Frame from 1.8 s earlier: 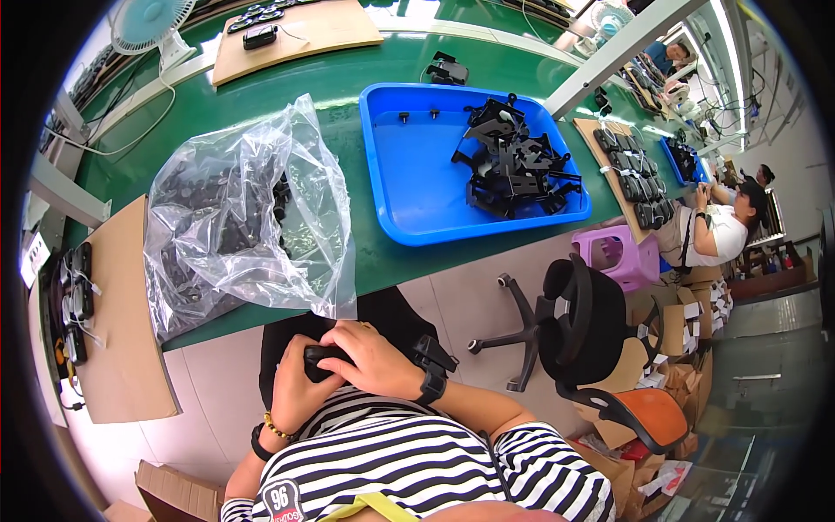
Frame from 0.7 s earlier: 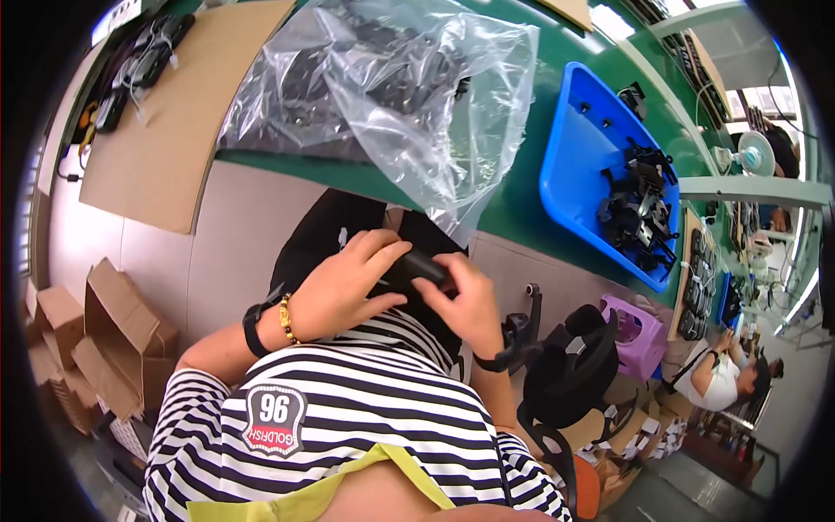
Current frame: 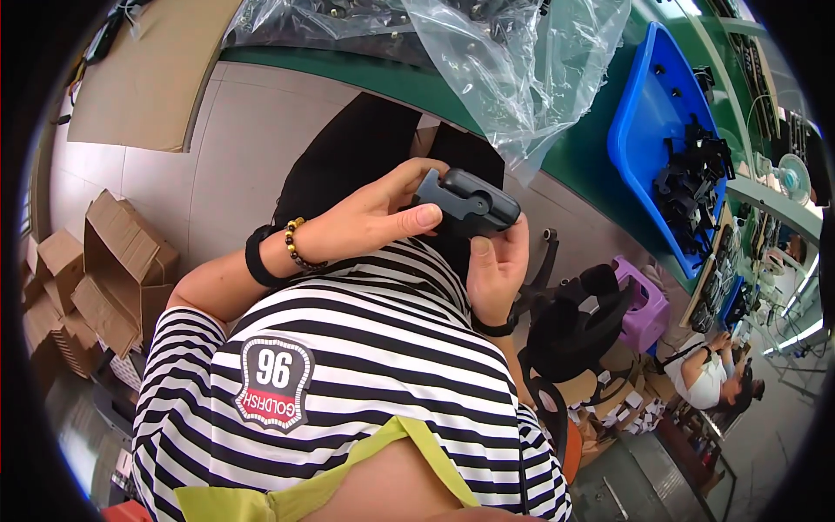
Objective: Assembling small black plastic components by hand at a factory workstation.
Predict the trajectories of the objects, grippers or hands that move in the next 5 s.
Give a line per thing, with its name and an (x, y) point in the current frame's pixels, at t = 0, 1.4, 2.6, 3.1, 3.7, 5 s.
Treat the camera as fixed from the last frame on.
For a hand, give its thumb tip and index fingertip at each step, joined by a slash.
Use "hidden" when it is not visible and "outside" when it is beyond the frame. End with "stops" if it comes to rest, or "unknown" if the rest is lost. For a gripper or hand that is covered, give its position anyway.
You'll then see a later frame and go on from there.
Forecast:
black plastic housing with mounted bracket: (470, 202) (400, 225) (419, 215) (413, 213) (404, 210) (400, 209)
small black knob screw: hidden (552, 24) (458, 227) (443, 225) hidden hidden
left hand: (439, 214)/(449, 181) (398, 240)/(410, 211) (417, 229)/(412, 199) (418, 232)/(412, 202) (406, 228)/(410, 197) (400, 221)/(400, 195)
right hand: (479, 241)/(491, 202) (542, 19)/(545, 8) (457, 235)/(450, 218) (446, 234)/(448, 214) (431, 232)/(439, 220) (423, 238)/(432, 230)

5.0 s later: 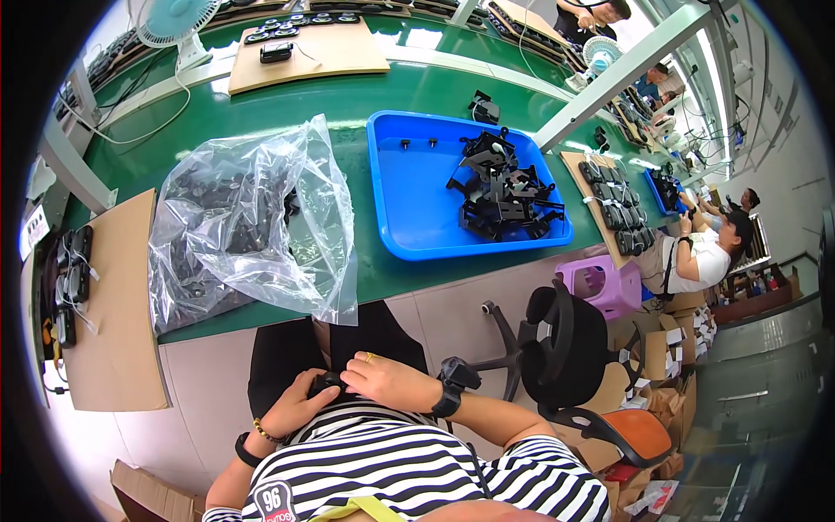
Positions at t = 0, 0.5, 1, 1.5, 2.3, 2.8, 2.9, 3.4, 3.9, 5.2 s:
right hand: (352, 394)/(353, 385) (344, 386)/(355, 379) (348, 382)/(349, 370) (342, 380)/(357, 375) (344, 381)/(359, 376) (338, 377)/(346, 368) (342, 381)/(349, 370) (345, 378)/(354, 368) (343, 384)/(351, 373) (335, 371)/(336, 361)

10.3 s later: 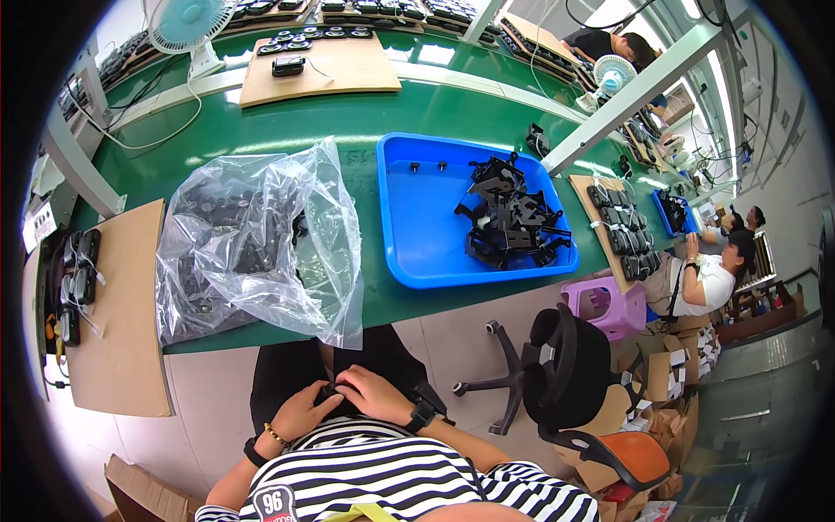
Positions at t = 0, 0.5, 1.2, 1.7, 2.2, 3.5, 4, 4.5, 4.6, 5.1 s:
black plastic housing with mounted bracket: (331, 393) (336, 394) (334, 394) (337, 397) (336, 399) (362, 384) (351, 110) (357, 111) stops
left hand: (340, 400)/(332, 391) (339, 403)/(332, 390) (341, 405)/(332, 391) (341, 406)/(332, 391) (339, 407)/(331, 392) (323, 411)/(336, 385) (232, 456)/(237, 419) (77, 292)/(64, 286) (80, 258)/(66, 255) (111, 241)/(87, 232)
right hand: (341, 392)/(341, 383) (343, 395)/(342, 387) (344, 398)/(343, 388) (346, 398)/(345, 388) (344, 400)/(343, 390) (379, 395)/(364, 359) (349, 102)/(358, 105) (356, 122)/(355, 111) (349, 145)/(346, 132) (372, 310)/(360, 294)

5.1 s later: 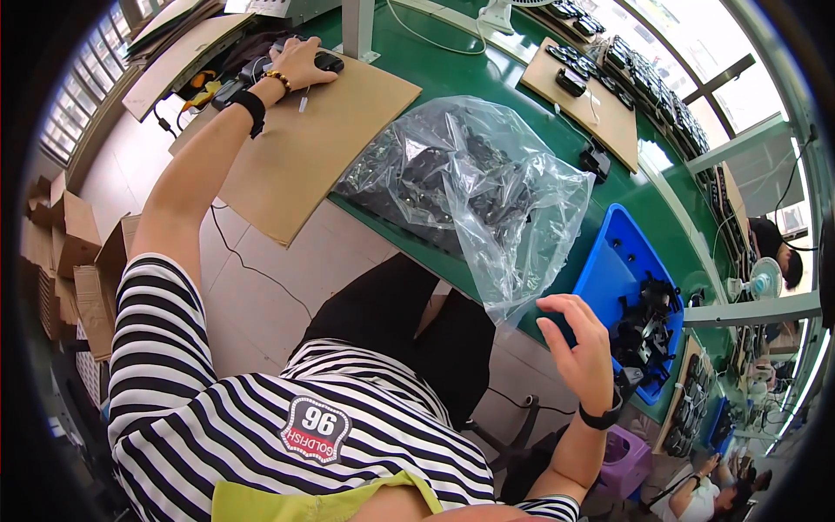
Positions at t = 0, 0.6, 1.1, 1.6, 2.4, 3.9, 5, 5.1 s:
black plastic housing with white wire: (321, 61) (421, 283) (438, 351) (418, 352) (421, 362) (411, 338) (406, 345) (406, 347)
black U-shaped bracket: hidden hidden hidden (632, 292) (453, 383) (433, 353) (415, 381) (415, 382)
left hand: (332, 74)/(313, 47) (415, 310)/(446, 243) (433, 350)/(449, 328) (422, 337)/(428, 333) (437, 343)/(439, 345) (420, 327)/(421, 319) (419, 343)/(424, 328) (418, 347)/(424, 332)
right hand: (544, 321)/(546, 303) (423, 300)/(436, 264) (527, 353)/(531, 338) (640, 295)/(645, 286) (461, 396)/(455, 377) (425, 367)/(449, 330) (439, 402)/(427, 386) (437, 402)/(425, 386)

